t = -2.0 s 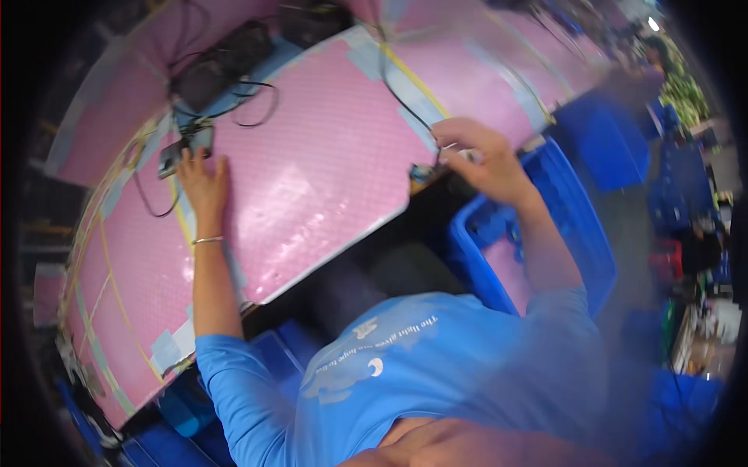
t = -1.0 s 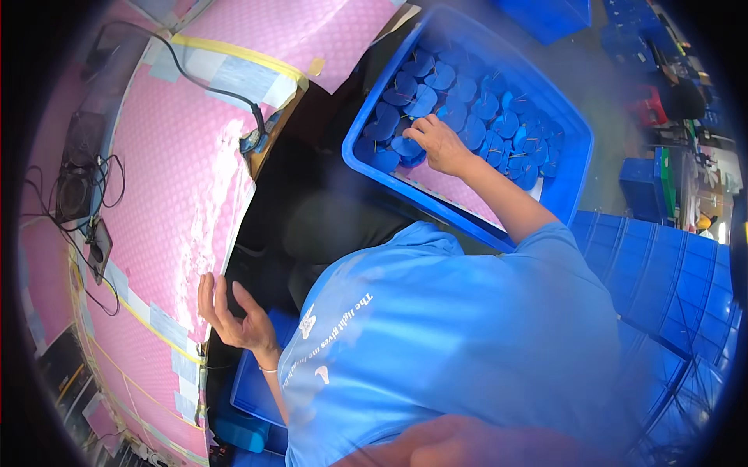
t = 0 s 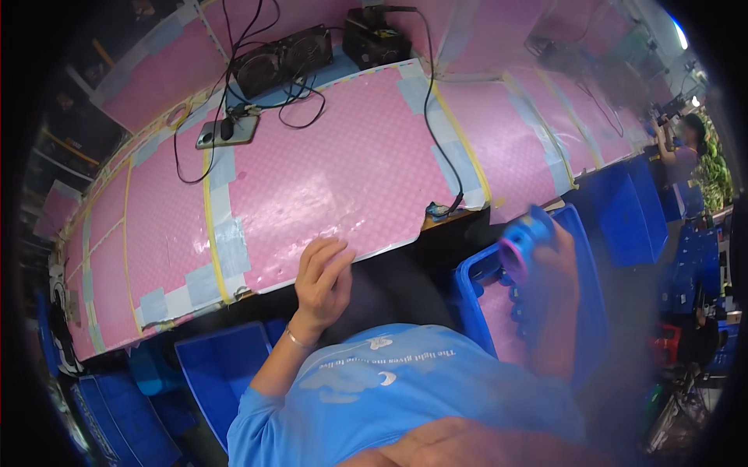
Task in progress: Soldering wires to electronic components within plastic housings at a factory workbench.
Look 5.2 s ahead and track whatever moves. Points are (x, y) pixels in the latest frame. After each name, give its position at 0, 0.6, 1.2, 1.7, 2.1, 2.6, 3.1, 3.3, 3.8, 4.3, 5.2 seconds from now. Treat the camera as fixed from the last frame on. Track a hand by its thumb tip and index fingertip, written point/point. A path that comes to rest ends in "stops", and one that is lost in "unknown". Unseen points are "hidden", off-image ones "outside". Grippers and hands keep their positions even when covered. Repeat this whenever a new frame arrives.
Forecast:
blue plastic toy housing: (524, 243) (323, 213) (327, 215) (312, 215) (313, 221) (310, 220) (310, 217) (310, 217) (311, 222) (313, 212) (322, 198)
black soldering iron: (395, 9) (395, 9) (394, 12) (394, 14) (421, 7) (453, 37) (442, 23) (412, 9) (387, 10) (393, 9) (393, 9)
left hand: (346, 263)/(351, 252) (322, 243)/(298, 199) (316, 241)/(308, 197) (299, 244)/(280, 206) (309, 239)/(282, 211) (299, 247)/(285, 212) (304, 241)/(284, 212) (307, 242)/(284, 212) (306, 249)/(286, 215) (301, 240)/(280, 209) (310, 232)/(292, 208)
right hand: (533, 252)/(526, 221) (324, 234)/(318, 181) (334, 244)/(321, 182) (395, 15)/(401, 1) (437, 17)/(442, 10) (478, 57)/(467, 50) (459, 39)/(458, 37) (422, 11)/(427, 10) (396, 12)/(399, 11) (353, 178)/(340, 132) (343, 128)/(342, 137)

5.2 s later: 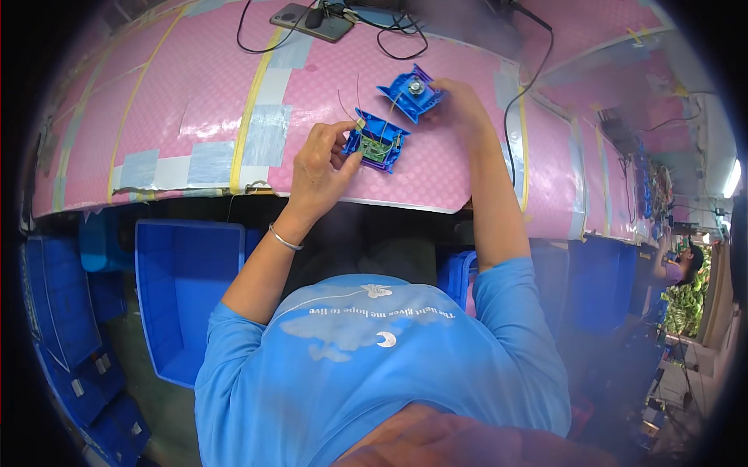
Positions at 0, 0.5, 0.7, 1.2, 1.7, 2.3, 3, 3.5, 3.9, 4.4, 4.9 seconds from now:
blue plastic toy housing: (383, 131) (366, 132) (372, 136) (313, 112) (346, 116) (330, 99) (326, 113) stops
blue plastic toy housing: hidden hidden hidden (457, 277) (460, 267) (469, 280) (421, 180) (389, 148) (393, 144) (395, 139) (389, 126)
left hand: (357, 156)/(355, 124) (362, 148)/(356, 107) (381, 151)/(394, 116) (323, 116)/(349, 103) (366, 112)/(384, 96) (365, 158)/(375, 144) (371, 193)/(388, 182) (365, 192)/(377, 179) (372, 185)/(381, 173) (371, 184)/(380, 172) (374, 178)/(391, 164)
right hand: (432, 80)/(425, 87) (375, 86)/(374, 77) (420, 143)/(426, 123) (482, 281)/(484, 268) (441, 281)/(465, 262) (455, 281)/(476, 268) (438, 166)/(439, 136) (388, 187)/(400, 129) (424, 125)/(416, 113) (442, 81)/(446, 89) (454, 135)/(449, 125)

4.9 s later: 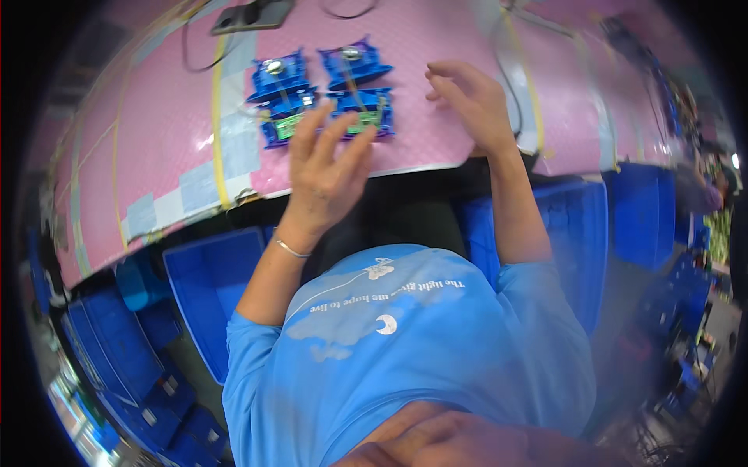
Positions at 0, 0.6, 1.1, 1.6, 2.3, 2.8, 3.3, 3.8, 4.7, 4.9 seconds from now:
blue plastic toy housing: hidden (530, 222) (507, 218) (511, 224) (605, 228) (471, 124) (430, 106) (434, 97) (413, 83) (413, 83)
left hand: (359, 150)/(370, 131) (278, 77)/(264, 58) (211, 38)/(216, 20) (222, 34)/(233, 18) (221, 40)/(230, 24) (230, 31)/(239, 9) (418, 175)/(437, 149) (421, 174)/(436, 147) (419, 188)/(437, 181) (417, 187)/(437, 182)
right hand: (436, 79)/(429, 69) (529, 223)/(534, 211) (513, 228)/(514, 206) (501, 232)/(514, 214) (603, 242)/(605, 215) (477, 103)/(465, 102) (454, 137)/(441, 82) (470, 37)/(463, 44) (542, 258)/(543, 239) (539, 256)/(539, 235)

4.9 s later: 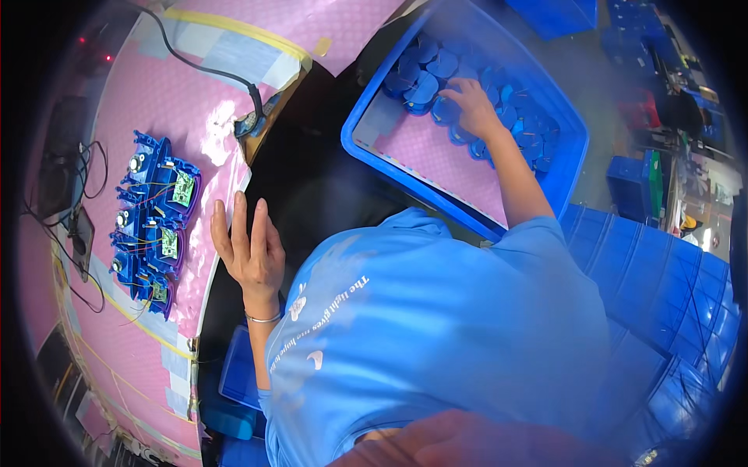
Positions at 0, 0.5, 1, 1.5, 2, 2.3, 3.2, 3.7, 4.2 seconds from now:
blue plastic toy housing: (448, 109) (430, 77) (189, 127) (179, 118) (185, 106) (170, 116) stops
blue plastic toy housing: hidden hidden hidden hidden hidden hidden (457, 135) (337, 20) (260, 35)
left hand: (261, 216)/(263, 199) (256, 233)/(261, 214) (250, 185)/(238, 150) (266, 160)/(238, 127) (267, 160)/(237, 130) (263, 160)/(231, 132) (283, 196)/(289, 173) (286, 152)/(286, 115) (294, 103)/(262, 60)
right hand: (465, 112)/(445, 95) (453, 80)/(436, 56) (185, 112)/(173, 100) (198, 95)/(175, 82) (149, 77)/(163, 67) (220, 9)/(220, 5) (469, 138)/(449, 120) outside (285, 57)/(238, 3)

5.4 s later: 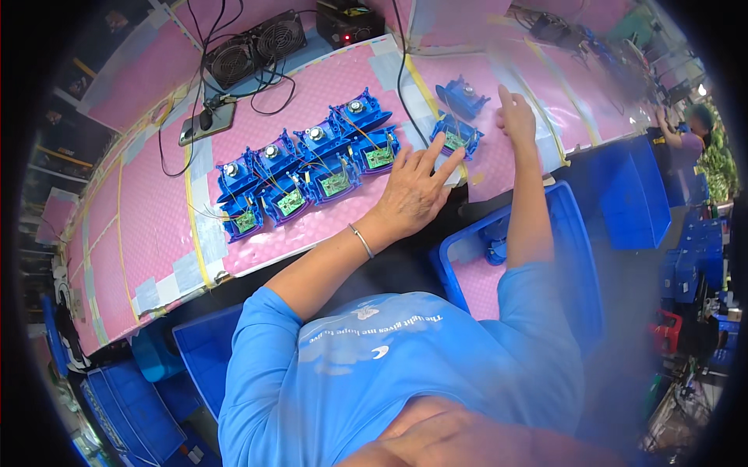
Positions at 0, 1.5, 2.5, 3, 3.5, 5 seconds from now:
blue plastic toy housing: (458, 121) (401, 111) stops
left hand: (444, 190)/(457, 153) (152, 317)/(139, 324) unknown
right hand: (495, 89)/(494, 111) (318, 40)/(301, 30) unknown

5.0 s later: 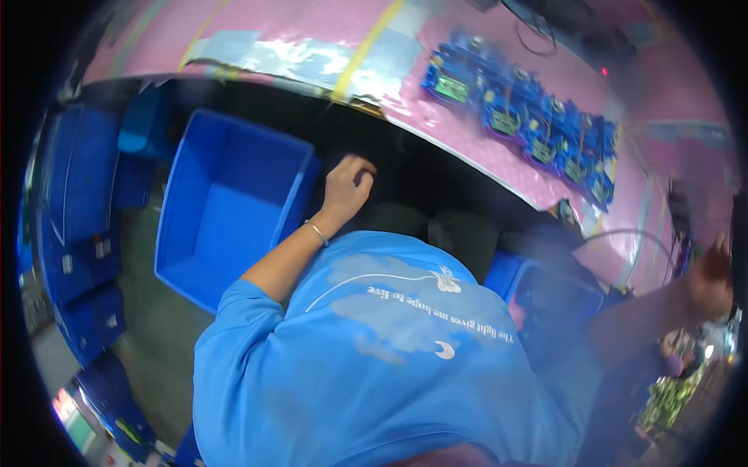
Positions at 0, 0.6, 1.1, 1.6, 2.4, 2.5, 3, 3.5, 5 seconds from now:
blue plastic toy housing: (458, 70) (458, 70) (458, 70) (468, 82) stops
black soldering iron: hidden (643, 223) (523, 125) (537, 132) (505, 112) (504, 111) (513, 126) (493, 123) (490, 125)
thin silver solder wire: hidden (415, 161) (431, 58) (414, 105) (453, 139) (467, 135) (418, 59) (433, 65) (434, 69)
left hand: (369, 179)/(375, 174) (371, 164)/(381, 166) (432, 51)/(435, 48) (423, 92)/(423, 85) (449, 155)/(453, 137) (454, 144)/(458, 123) (416, 64)/(410, 59) (421, 73)/(416, 72) (419, 81)/(424, 72)

